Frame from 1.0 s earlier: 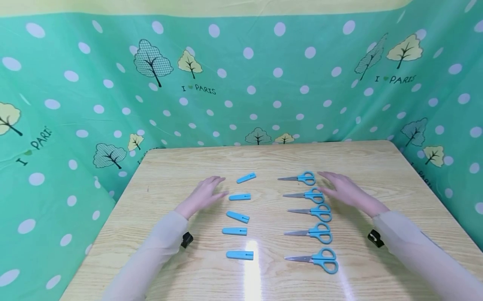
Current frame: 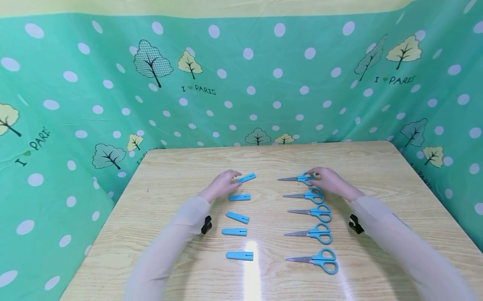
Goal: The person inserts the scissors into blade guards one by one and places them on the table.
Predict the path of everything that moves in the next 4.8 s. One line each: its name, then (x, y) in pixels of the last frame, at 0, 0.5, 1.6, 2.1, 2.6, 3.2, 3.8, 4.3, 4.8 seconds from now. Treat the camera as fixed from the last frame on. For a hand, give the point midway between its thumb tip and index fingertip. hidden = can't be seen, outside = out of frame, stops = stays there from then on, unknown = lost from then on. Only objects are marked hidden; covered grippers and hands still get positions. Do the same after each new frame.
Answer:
blue-handled scissors: (300, 178) (299, 179) (300, 179) (299, 179) (299, 178) (301, 177) (301, 176) (303, 181) (303, 188)
blue blade guard: (246, 178) (246, 178) (247, 178) (248, 178) (247, 178) (247, 176) (250, 179) (252, 183) (254, 190)
left hand: (239, 180) (242, 180) (244, 181) (244, 181) (243, 181) (244, 179) (246, 182) (249, 187) (250, 192)
right hand: (306, 178) (306, 178) (306, 178) (305, 179) (305, 178) (307, 179) (307, 178) (310, 183) (312, 191)

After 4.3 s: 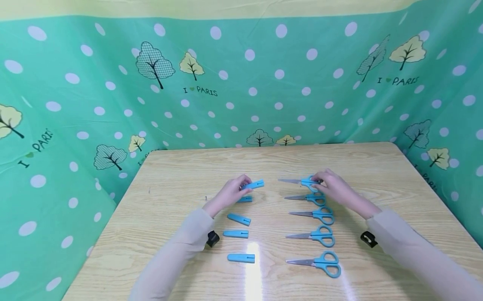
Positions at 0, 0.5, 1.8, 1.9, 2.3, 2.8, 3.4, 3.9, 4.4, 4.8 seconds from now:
blue-handled scissors: (304, 182) (305, 189) (301, 197) (301, 197) (301, 199) (298, 201) (293, 204) stops
blue blade guard: (254, 185) (255, 191) (258, 199) (258, 199) (259, 201) (261, 204) (264, 206) stops
left hand: (250, 188) (251, 194) (254, 203) (254, 203) (255, 204) (257, 207) (260, 209) stops
right hand: (311, 185) (314, 193) (311, 202) (312, 203) (310, 203) (308, 205) (299, 207) stops

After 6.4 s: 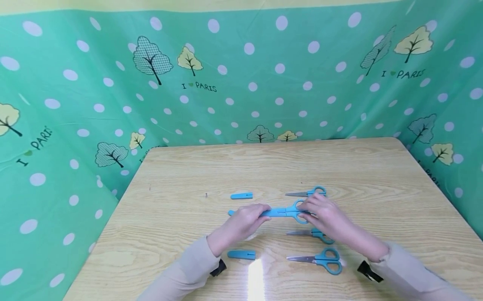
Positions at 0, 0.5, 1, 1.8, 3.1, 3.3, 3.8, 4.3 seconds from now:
blue-handled scissors: (290, 212) (289, 213) (290, 211) (307, 195) (336, 182) (339, 182) (344, 182) (347, 183)
blue blade guard: (272, 212) (272, 213) (272, 212) (290, 194) (320, 177) (322, 176) (328, 176) (332, 177)
left hand: (268, 216) (269, 218) (268, 216) (250, 210) (219, 210) (215, 211) (208, 212) (204, 214)
right hand: (296, 215) (296, 217) (296, 215) (316, 200) (344, 185) (347, 185) (352, 186) (356, 187)

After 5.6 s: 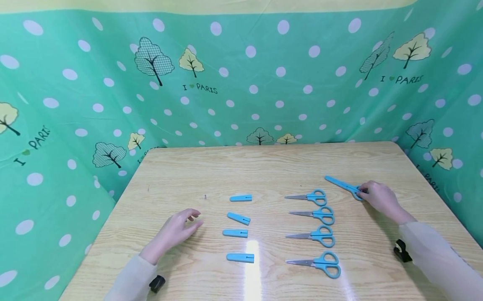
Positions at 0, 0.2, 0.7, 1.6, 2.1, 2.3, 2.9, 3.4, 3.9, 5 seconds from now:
left hand: (197, 220) (196, 221) (200, 217) (218, 207) (228, 203) (232, 202) (237, 201) (239, 199) stops
right hand: (359, 194) (359, 193) (355, 191) (337, 193) (328, 193) (324, 194) (318, 196) stops

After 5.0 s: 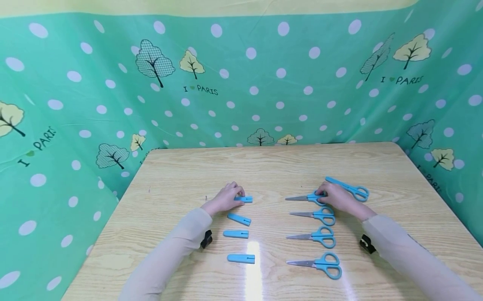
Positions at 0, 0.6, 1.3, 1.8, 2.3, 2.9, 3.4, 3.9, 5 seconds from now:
blue-handled scissors: (309, 197) (309, 197) (311, 193) (309, 195) (305, 199) (300, 205) (297, 207) (297, 208) (290, 210)
blue blade guard: (242, 199) (243, 198) (244, 199) (244, 199) (247, 203) (251, 205) (253, 207) (254, 209) (258, 211)
left hand: (242, 202) (242, 201) (244, 202) (244, 202) (246, 205) (250, 208) (252, 211) (254, 211) (258, 214)
right hand: (316, 199) (316, 198) (319, 196) (317, 198) (313, 204) (308, 208) (305, 210) (305, 212) (297, 214)

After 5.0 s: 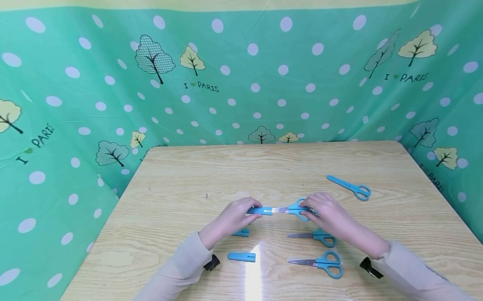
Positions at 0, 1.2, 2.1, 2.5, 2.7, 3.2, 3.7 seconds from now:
blue blade guard: (260, 211) (263, 212) (267, 214) (269, 216) stops
left hand: (260, 214) (263, 216) (266, 218) (267, 218) (269, 217) (271, 220) (272, 221)

